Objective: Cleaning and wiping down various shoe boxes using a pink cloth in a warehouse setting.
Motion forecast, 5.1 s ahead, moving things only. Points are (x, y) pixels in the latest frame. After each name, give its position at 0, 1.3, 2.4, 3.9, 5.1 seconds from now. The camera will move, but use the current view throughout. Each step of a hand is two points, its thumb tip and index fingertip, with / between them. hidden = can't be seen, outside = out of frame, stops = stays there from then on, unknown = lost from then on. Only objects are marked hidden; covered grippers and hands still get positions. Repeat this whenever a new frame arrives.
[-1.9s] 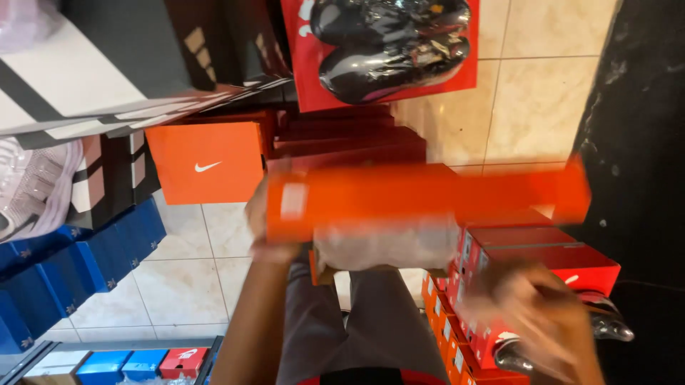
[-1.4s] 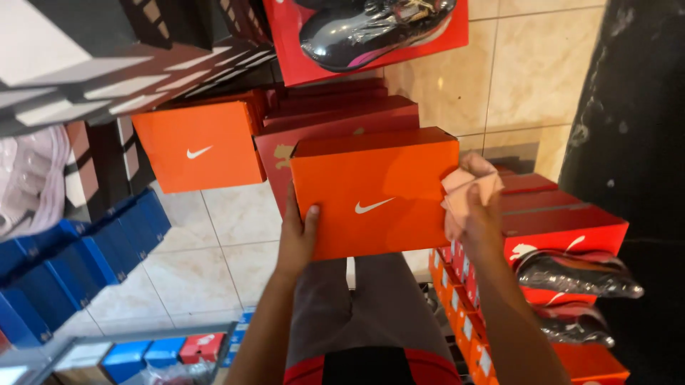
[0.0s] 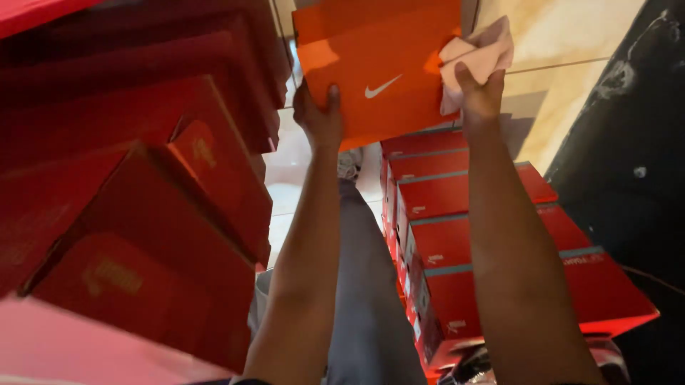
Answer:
pink cloth: (475, 61) (40, 372) outside outside outside
left hand: (334, 85)/(310, 73) (57, 256)/(63, 249) outside outside outside
right hand: (462, 62)/(479, 43) (16, 366)/(47, 361) outside outside outside

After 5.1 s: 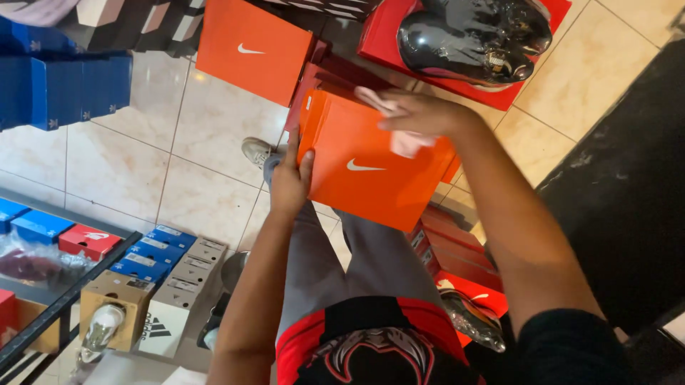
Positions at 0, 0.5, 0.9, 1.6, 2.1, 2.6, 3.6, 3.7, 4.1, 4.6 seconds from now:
orange Nike shoe box: (371, 163) (376, 163) (376, 164) (383, 158) (409, 160) (381, 144) (393, 145) (381, 143) (377, 140) (383, 137)
pink cloth: (398, 125) (451, 136) (353, 106) (313, 151) (357, 153) (422, 146) (349, 108) (387, 92) (449, 128) (463, 124)
left hand: (311, 153)/(297, 128) (317, 154)/(301, 130) (315, 155)/(300, 129) (258, 154)/(271, 118) (265, 135)/(289, 101) (296, 125)/(307, 94) (286, 148)/(265, 98) (292, 140)/(268, 94) (320, 115)/(311, 85) (332, 113)/(313, 78)
right hand: (386, 135)/(380, 105) (429, 146)/(425, 118) (330, 100)/(332, 77) (296, 173)/(295, 148) (348, 164)/(363, 140) (422, 156)/(437, 144) (339, 126)/(334, 99) (375, 105)/(385, 72) (418, 136)/(436, 105) (429, 123)/(451, 96)

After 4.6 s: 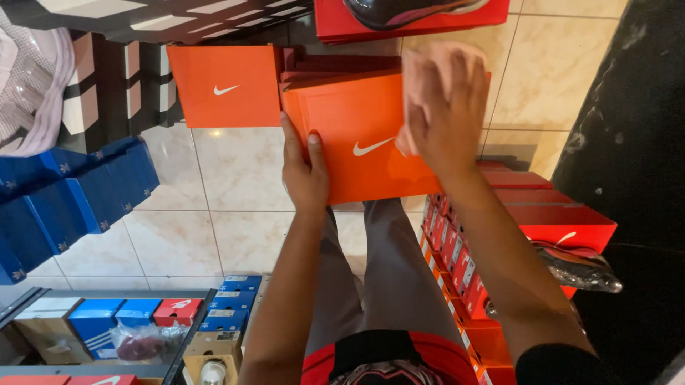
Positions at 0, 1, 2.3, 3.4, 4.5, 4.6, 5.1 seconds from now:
orange Nike shoe box: (375, 139) (369, 141) (391, 133) (386, 130) (350, 129) (338, 132) (349, 129)
pink cloth: (441, 91) (444, 158) (401, 191) (348, 188) (288, 146) (243, 147) (259, 140)
left hand: (312, 139)/(280, 117) (319, 134)/(282, 114) (389, 85)/(366, 81) (381, 75)/(360, 77) (288, 179)/(261, 151) (256, 161)/(237, 136) (284, 151)/(258, 113)
right hand: (406, 106)/(415, 71) (441, 154)/(453, 129) (423, 177)/(427, 180) (370, 179)/(355, 177) (345, 173)/(334, 139) (355, 198)/(352, 217) (460, 311)/(463, 355)

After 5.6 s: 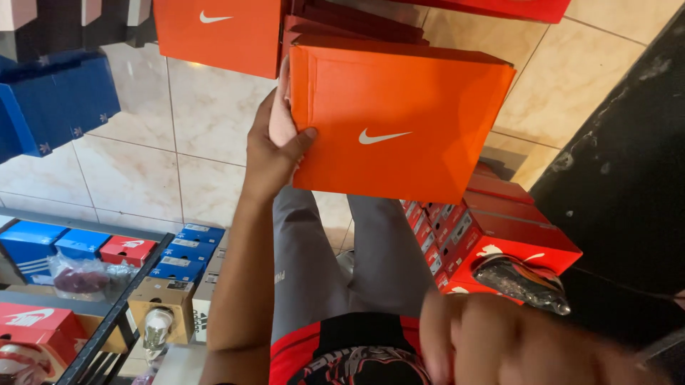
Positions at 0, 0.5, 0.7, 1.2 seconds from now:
orange Nike shoe box: (394, 124) (400, 119) (401, 120) (410, 126)
pink cloth: (281, 110) (289, 122) (291, 109) (312, 143)
left hand: (310, 130)/(286, 84) (322, 130)/(287, 103) (324, 127)/(299, 77) (356, 200)/(319, 150)
right hand: (465, 269)/(485, 323) (448, 125)/(458, 120) (457, 132)/(462, 127) (454, 171)/(448, 135)

